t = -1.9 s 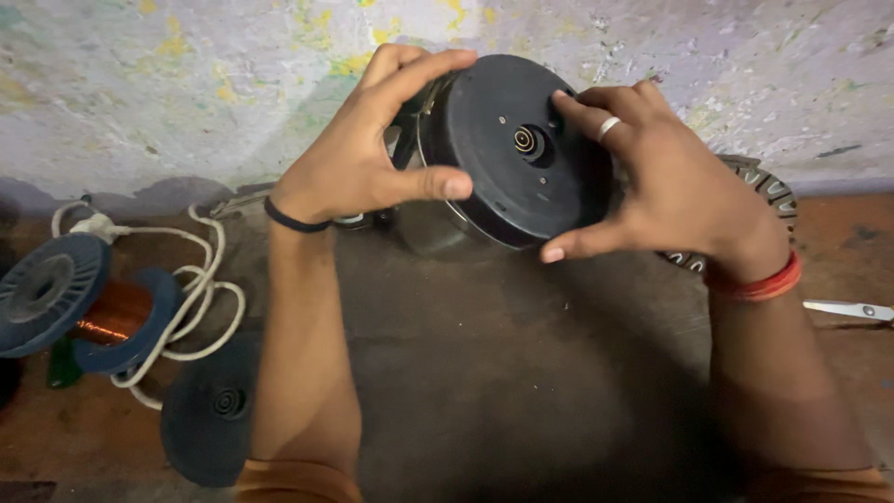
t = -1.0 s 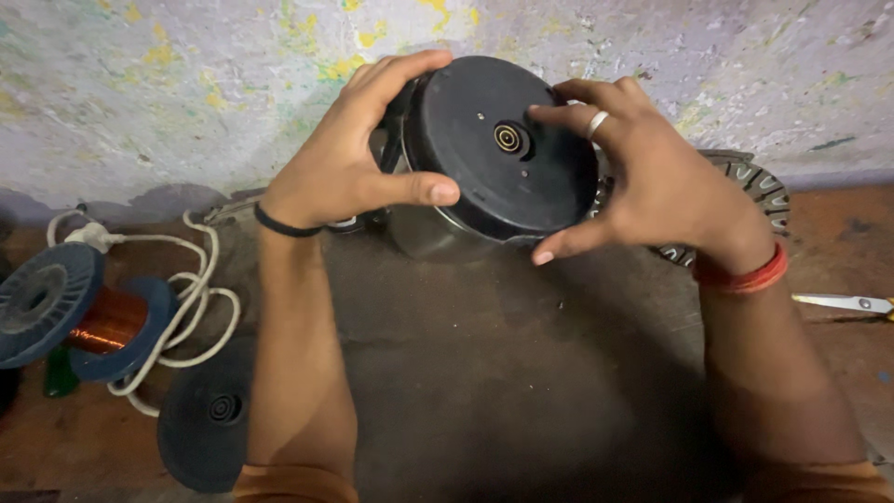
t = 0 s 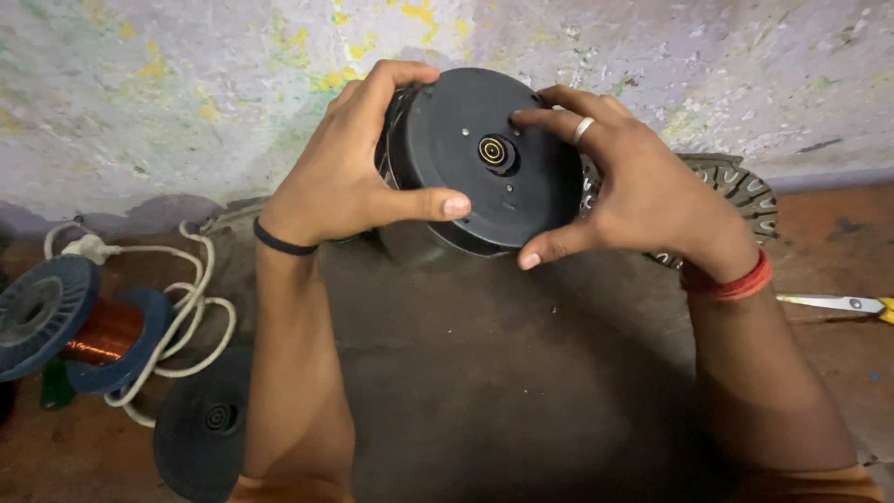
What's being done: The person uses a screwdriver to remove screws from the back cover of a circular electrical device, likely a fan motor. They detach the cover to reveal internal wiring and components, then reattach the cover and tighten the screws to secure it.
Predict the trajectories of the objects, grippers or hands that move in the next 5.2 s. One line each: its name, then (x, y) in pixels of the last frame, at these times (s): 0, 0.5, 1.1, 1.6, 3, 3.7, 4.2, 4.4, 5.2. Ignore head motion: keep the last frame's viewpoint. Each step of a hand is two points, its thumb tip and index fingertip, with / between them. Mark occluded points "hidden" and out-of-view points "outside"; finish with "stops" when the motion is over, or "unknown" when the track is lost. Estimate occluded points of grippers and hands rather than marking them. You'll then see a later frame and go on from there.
steel electric kettle with round black base cover: (481, 163) (478, 168) (479, 166) (480, 163) (474, 179) stops
yellow-handled screwdriver: hidden hidden hidden hidden hidden (744, 41) (654, 82) (658, 87) (649, 87)
left hand: (462, 216)/(430, 77) (437, 252)/(423, 70) (447, 247)/(423, 75) (446, 243)/(424, 72) (456, 208)/(448, 82) (458, 205)/(444, 84) (457, 204)/(445, 84) (458, 203)/(446, 84) (459, 208)/(460, 126)
right hand: (529, 272)/(521, 114) (528, 268)/(529, 95) (538, 259)/(529, 97) (538, 256)/(530, 98) (526, 294)/(525, 113) outside (766, 17)/(727, 36) (767, 30)/(728, 42) (716, 32)/(718, 20)

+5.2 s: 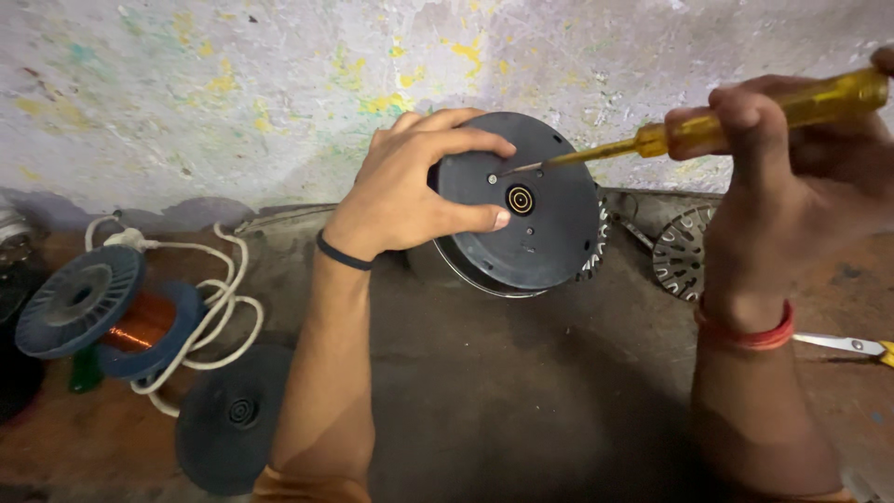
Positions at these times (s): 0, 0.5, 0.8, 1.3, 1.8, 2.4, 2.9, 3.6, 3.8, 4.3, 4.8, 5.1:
yellow-handled screwdriver: (687, 134) (704, 151) (694, 151) (686, 151) (685, 145) (682, 126) (667, 75) (649, 53) (637, 54) (658, 64) (641, 60) (612, 65)
left hand: (497, 225)/(504, 151) (497, 222)/(503, 154) (497, 223)/(504, 155) (497, 223)/(503, 154) (496, 224)/(501, 170) stops
right hand: (751, 95)/(751, 84) (808, 129)/(773, 118) (799, 134)/(765, 128) (786, 127)/(762, 130) (778, 114)/(763, 125) (808, 112)/(773, 61) (778, 43)/outside (753, 15)/outside outside outside outside outside

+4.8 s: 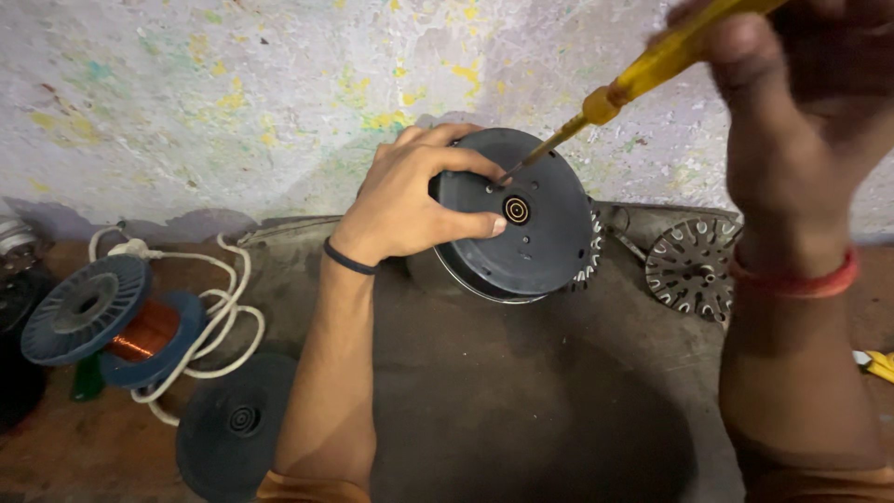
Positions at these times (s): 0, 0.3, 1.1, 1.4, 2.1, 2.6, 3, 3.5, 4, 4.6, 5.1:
yellow-handled screwdriver: (627, 85) (601, 89) (595, 93) (589, 99) (681, 165) (676, 163) (674, 165) (658, 162) (653, 194) (636, 159) (641, 140)
right hand: (742, 29)/outside (720, 22)/outside (660, 43)/outside (654, 68)/(700, 19) (742, 168)/(721, 139) (709, 154)/(733, 111) (696, 135)/(747, 86) (663, 152)/(780, 68) (660, 190)/(767, 114) (658, 138)/(744, 45) (669, 109)/(741, 21)

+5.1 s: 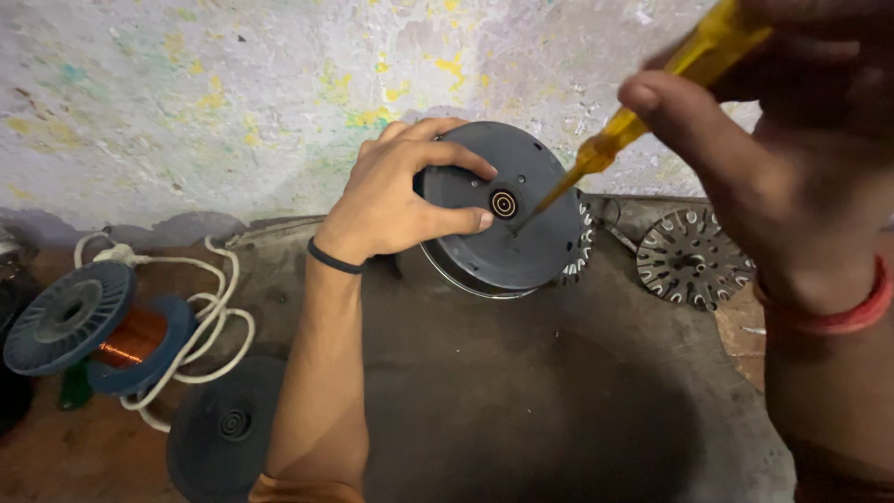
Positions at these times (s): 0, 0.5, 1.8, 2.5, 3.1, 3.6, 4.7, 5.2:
yellow-handled screwdriver: (622, 130) (639, 159) (643, 143) (630, 156) (635, 146) (736, 99) (680, 96) (635, 51)
right hand: (650, 97)/(719, 1) (664, 145)/(746, 74) (684, 110)/(730, 51) (687, 114)/(777, 26) (676, 150)/(760, 88) (783, 84)/(816, 42) (728, 89)/(858, 22) (691, 25)/outside

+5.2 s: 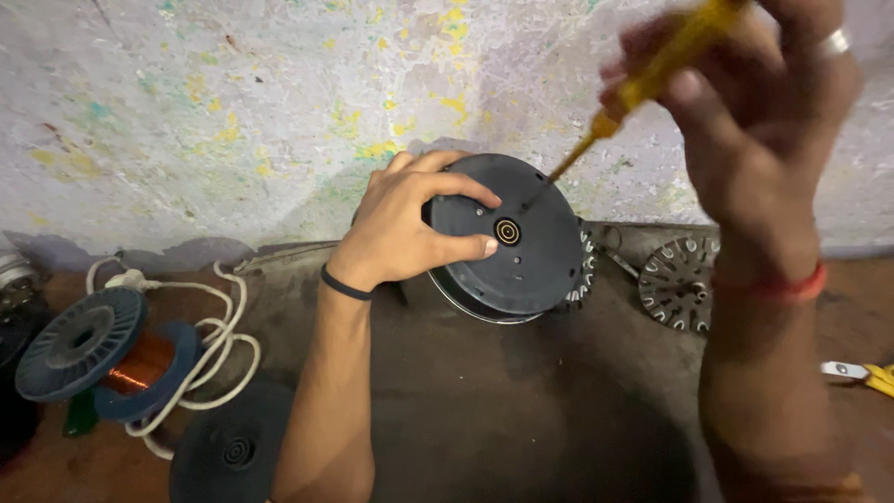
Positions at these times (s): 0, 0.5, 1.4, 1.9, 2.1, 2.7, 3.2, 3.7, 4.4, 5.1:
steel electric kettle with round black base cover: (501, 238) (502, 235) (504, 237) (505, 237) (505, 238) (503, 237) (502, 238) (502, 237) (501, 237) (491, 278)
yellow-handled screwdriver: (626, 103) (590, 98) (635, 102) (628, 96) (638, 102) (636, 112) (641, 125) (638, 130) (764, 166) (565, 209)
left hand: (487, 253)/(490, 206) (487, 250)/(489, 205) (488, 251)/(491, 204) (492, 253)/(492, 206) (490, 253)/(493, 206) (488, 252)/(490, 205) (487, 249)/(488, 204) (484, 244)/(488, 202) (466, 232)/(485, 178) (476, 218)/(491, 165)
right hand: (677, 82)/(730, 6) (625, 71)/(655, 20) (682, 58)/outside (678, 73)/(749, 13) (683, 55)/outside (654, 69)/(758, 13) (657, 83)/(708, 8) (656, 100)/(709, 22) (724, 134)/(731, 103) (525, 290)/(532, 184)

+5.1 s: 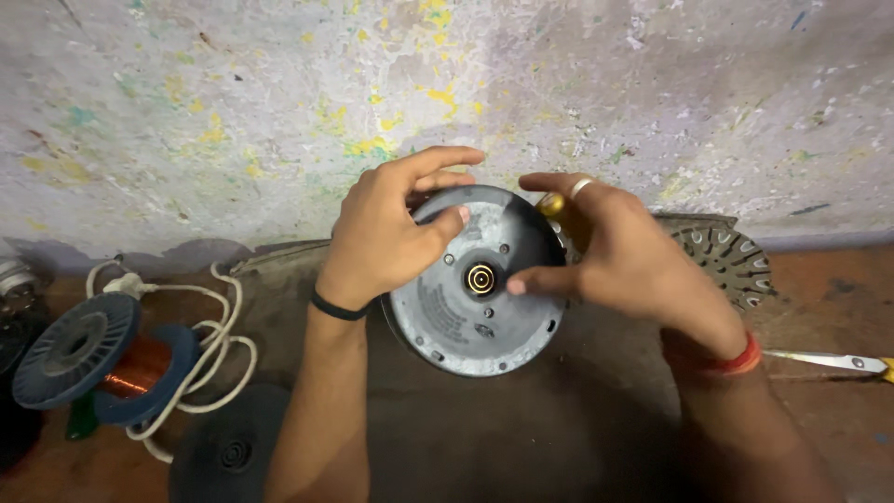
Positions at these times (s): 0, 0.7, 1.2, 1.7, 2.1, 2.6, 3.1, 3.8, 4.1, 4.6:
steel electric kettle with round black base cover: (475, 279) (468, 264) (486, 248) stops
yellow-handled screwdriver: (552, 205) (547, 235) (564, 198) (713, 202) (696, 185) (674, 177) (629, 212) (598, 196) (564, 212) (591, 206)
left hand: (459, 216)/(473, 159) (434, 182)/(449, 145) (472, 221)/(484, 164) (481, 214)/(481, 155) (482, 211)/(483, 155) (474, 209)/(485, 158) stops
right hand: (509, 293)/(518, 179) (549, 334)/(510, 161) (554, 248)/(519, 160) (781, 143)/(739, 148) (758, 161)/(749, 148) (738, 150)/(737, 146) (642, 219)/(659, 184) (638, 219)/(655, 199) (653, 253)/(632, 209) (658, 219)/(685, 206)

